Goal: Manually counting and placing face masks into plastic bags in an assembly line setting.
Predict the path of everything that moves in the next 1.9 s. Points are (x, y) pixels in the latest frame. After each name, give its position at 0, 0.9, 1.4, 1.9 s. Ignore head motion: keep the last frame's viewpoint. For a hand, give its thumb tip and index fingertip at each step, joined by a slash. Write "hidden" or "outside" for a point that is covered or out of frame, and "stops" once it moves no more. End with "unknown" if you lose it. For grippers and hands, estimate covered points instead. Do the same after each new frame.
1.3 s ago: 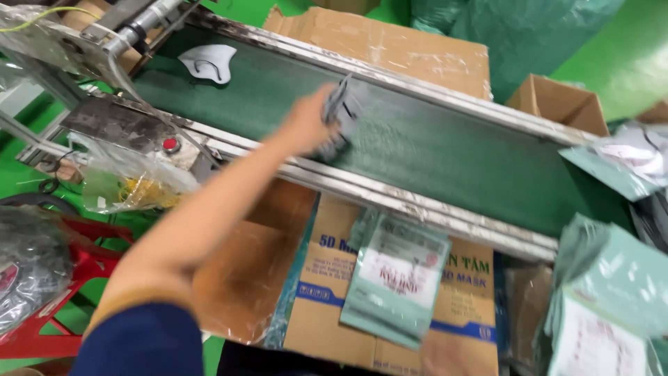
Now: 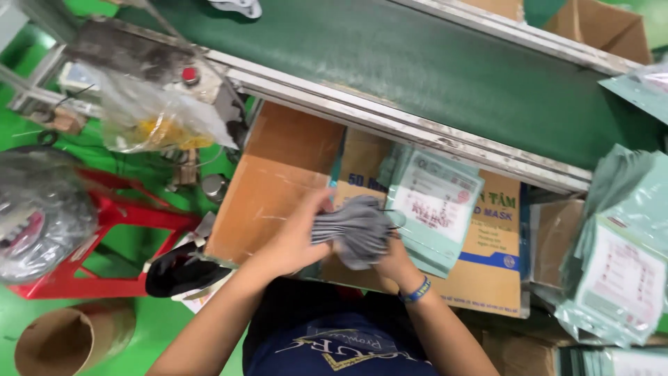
stack of grey face masks: (354, 231) (392, 293) (400, 205) (449, 229)
mint green plastic mask bag: (433, 212) (434, 210) (455, 168) (468, 197)
left hand: (334, 245)/(332, 192) (382, 286)/(393, 278) (402, 196)/(411, 184) (402, 245)/(416, 244)
right hand: (350, 246)/(346, 228) (420, 225)/(413, 213) (439, 198)/(438, 177) (430, 225)/(448, 191)

